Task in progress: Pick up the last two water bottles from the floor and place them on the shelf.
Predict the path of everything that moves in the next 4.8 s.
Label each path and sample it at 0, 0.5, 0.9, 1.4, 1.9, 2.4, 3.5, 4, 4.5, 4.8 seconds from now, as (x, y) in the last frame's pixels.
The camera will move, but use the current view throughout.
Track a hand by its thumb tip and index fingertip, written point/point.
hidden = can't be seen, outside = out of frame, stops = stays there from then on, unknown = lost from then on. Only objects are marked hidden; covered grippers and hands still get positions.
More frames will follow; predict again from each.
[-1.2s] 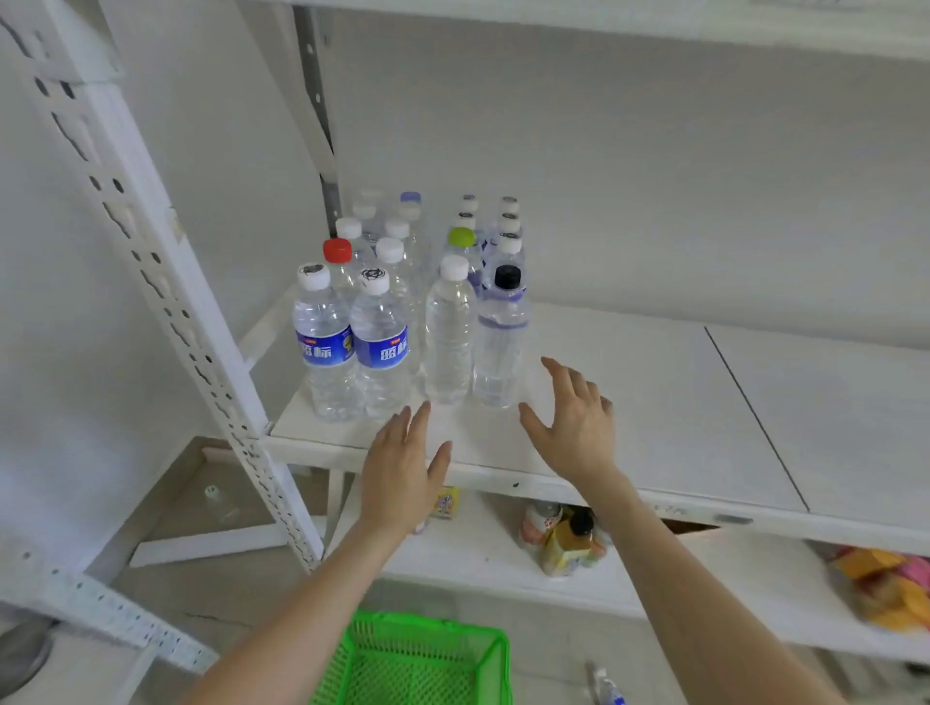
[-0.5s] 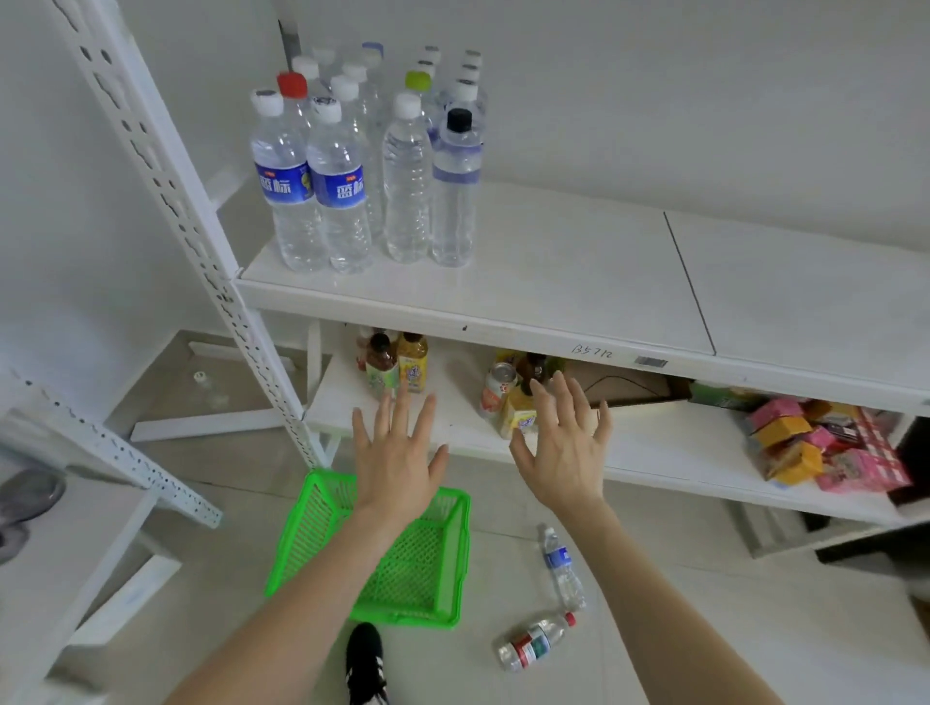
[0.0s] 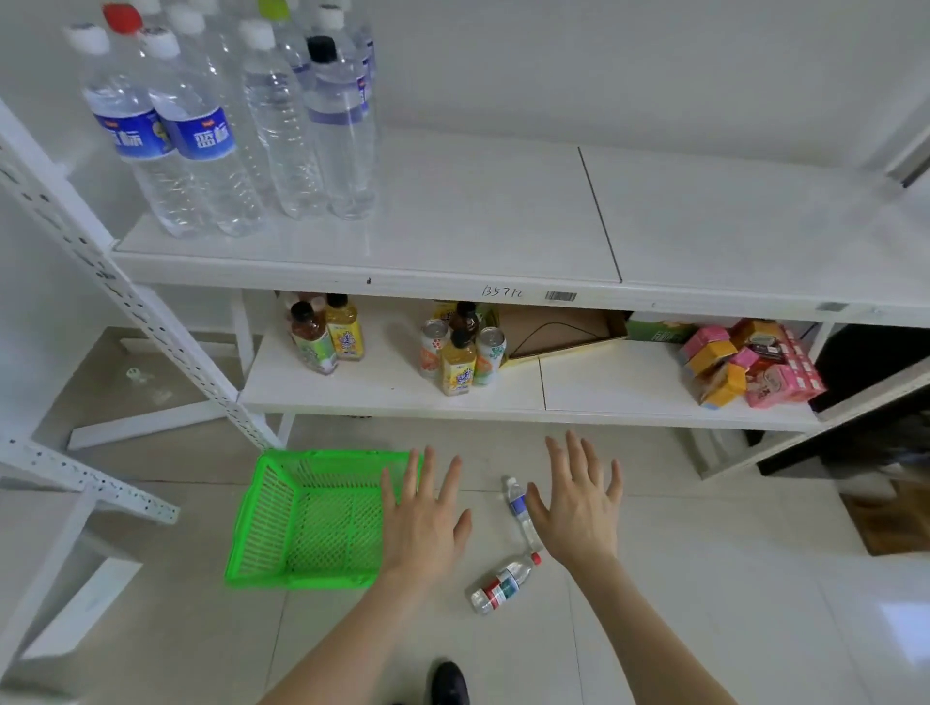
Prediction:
red-capped water bottle with red label: (504, 584) (504, 584) (504, 584) (504, 584) (504, 584) (505, 591) (513, 555) (540, 519) (513, 468) (428, 456)
white-capped water bottle with blue label: (522, 513) (522, 513) (522, 513) (522, 513) (522, 513) (527, 515) (567, 500) (614, 470) (619, 430) (549, 415)
left hand: (463, 527)/(450, 473) (533, 562)/(519, 517) (587, 555)/(567, 516) (542, 574)/(525, 542) (518, 606)/(503, 574) (517, 605)/(504, 576) (533, 552)/(513, 542) (572, 518)/(548, 504) (563, 469)/(525, 450) (475, 462)/(438, 437)
right hand: (530, 488)/(553, 446) (609, 513)/(631, 488) (630, 504)/(636, 485) (568, 514)/(575, 492) (533, 524)/(543, 504) (521, 519)/(530, 507) (562, 508)/(570, 487) (609, 482)/(615, 457) (614, 448)/(622, 410) (536, 444)/(552, 394)

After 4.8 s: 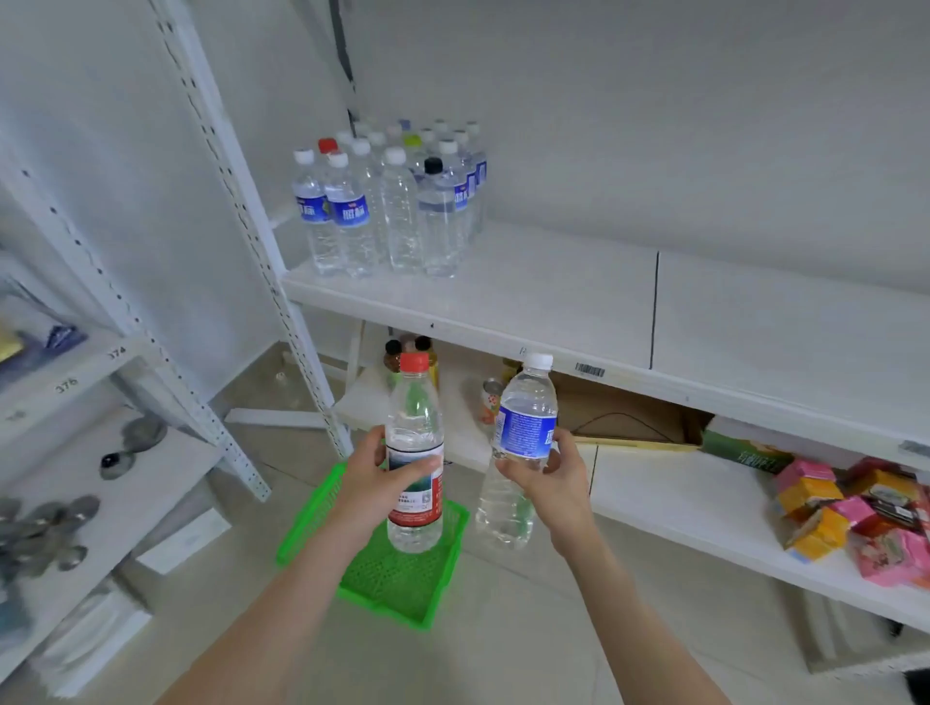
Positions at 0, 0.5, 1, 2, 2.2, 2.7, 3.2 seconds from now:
red-capped water bottle with red label: (414, 455) (331, 339) (333, 226) (375, 222) (379, 224) stops
white-capped water bottle with blue label: (520, 451) (403, 335) (358, 218) (398, 202) stops
left hand: (438, 462)/(415, 432) (368, 360)/(348, 332) (361, 249)/(352, 223) (393, 273)/(383, 238) (388, 289)/(376, 258) (391, 284)/(382, 257) (390, 277)/(382, 252)
right hand: (497, 468)/(526, 433) (414, 365)/(443, 338) (381, 263)/(408, 236) (411, 263)/(434, 232) (418, 269)/(436, 242) (415, 260)/(437, 235) (414, 259)/(438, 233)

